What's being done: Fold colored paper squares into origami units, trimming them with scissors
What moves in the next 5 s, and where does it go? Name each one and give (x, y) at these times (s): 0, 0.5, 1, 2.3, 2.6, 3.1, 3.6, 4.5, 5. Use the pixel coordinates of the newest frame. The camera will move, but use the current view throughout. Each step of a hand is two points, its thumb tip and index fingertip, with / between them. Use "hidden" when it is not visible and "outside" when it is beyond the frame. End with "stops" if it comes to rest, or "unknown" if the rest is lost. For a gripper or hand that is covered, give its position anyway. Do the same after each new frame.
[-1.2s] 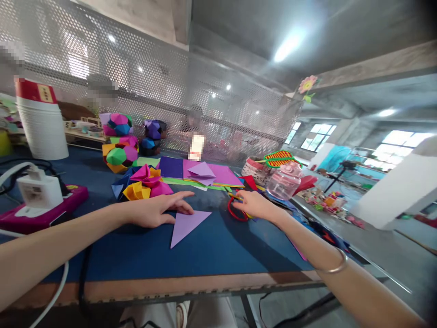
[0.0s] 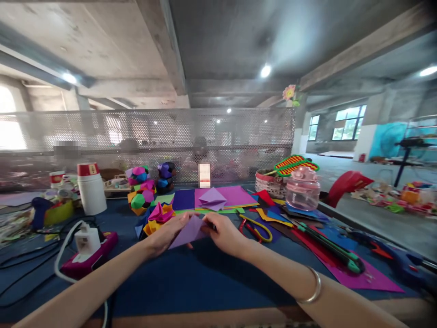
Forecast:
lavender paper square: (190, 231) (196, 223) (194, 224) (196, 220) (199, 213) (199, 215) (194, 220) stops
left hand: (190, 211)/(201, 216) (197, 209)/(206, 225) (194, 211)/(203, 225) (194, 210)/(203, 220) (193, 209)/(199, 212) (195, 215)/(198, 210) (187, 208)/(188, 208) (191, 211)/(192, 207) (195, 215)/(196, 207)
right hand: (199, 226)/(202, 228) (206, 219)/(205, 219) (207, 222)/(204, 222) (208, 211)/(209, 217) (210, 206)/(209, 206) (201, 215)/(202, 214) (203, 230)/(201, 214) (207, 224)/(201, 218) (203, 225)/(199, 219)

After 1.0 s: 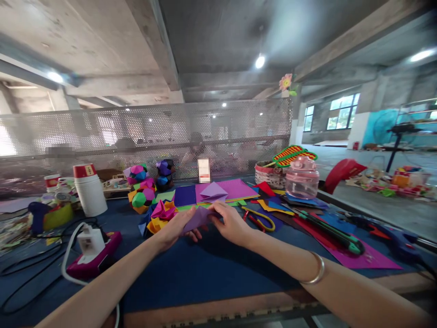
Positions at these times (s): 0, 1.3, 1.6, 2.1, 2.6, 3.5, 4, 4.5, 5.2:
lavender paper square: (198, 219) (200, 215) (202, 208) (203, 209) (198, 215) (200, 213) (201, 214) (207, 201) (208, 202)
left hand: (197, 206)/(207, 219) (197, 205)/(207, 215) (196, 204)/(202, 207) (199, 210)/(201, 205) (189, 204)/(190, 204) (194, 206)/(194, 202) (199, 210)/(199, 202) (198, 217)/(198, 213) (192, 238)/(191, 232)
right hand: (210, 216)/(208, 217) (212, 205)/(212, 211) (212, 200)/(211, 201) (205, 209)/(205, 209) (208, 224)/(204, 209) (211, 218)/(204, 213) (207, 219)/(203, 214) (211, 203)/(211, 202) (213, 203)/(213, 202)

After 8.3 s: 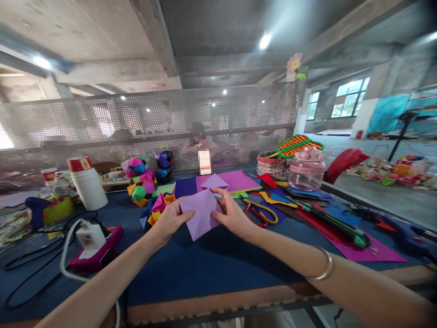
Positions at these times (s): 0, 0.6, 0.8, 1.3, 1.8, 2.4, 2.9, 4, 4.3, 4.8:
lavender paper square: (200, 214) (204, 226) (208, 230) (213, 240) (213, 233) (216, 246) stops
left hand: (201, 211)/(198, 198) (205, 218)/(204, 207) (201, 224)/(199, 200) (203, 252)/(216, 240) (200, 247)/(206, 244) (199, 245)/(204, 233) (204, 243)/(208, 243) (204, 238)/(203, 241) stops
right hand: (212, 213)/(211, 190) (221, 232)/(207, 224) (224, 237)/(209, 233) (225, 248)/(213, 243) (224, 241)/(221, 238) (229, 250)/(227, 237) (223, 241)/(224, 239) (217, 231)/(228, 238) (218, 234)/(230, 240) (218, 231)/(232, 242)

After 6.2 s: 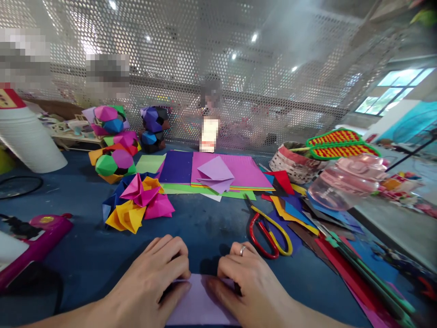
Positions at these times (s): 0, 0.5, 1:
right hand: (214, 276)/(227, 289) (214, 275)/(227, 288) (220, 273)/(221, 272)

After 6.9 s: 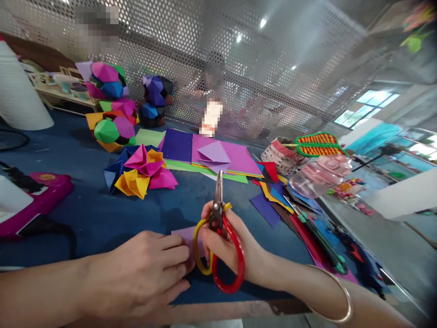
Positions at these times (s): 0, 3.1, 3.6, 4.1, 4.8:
scissors with red and yellow handles: (218, 237) (238, 216) (240, 225) (242, 232) (243, 240)
lavender paper square: (190, 243) hidden (184, 237) (199, 241) (199, 240)
right hand: (200, 229)/(205, 218) (237, 238)/(223, 219) unknown

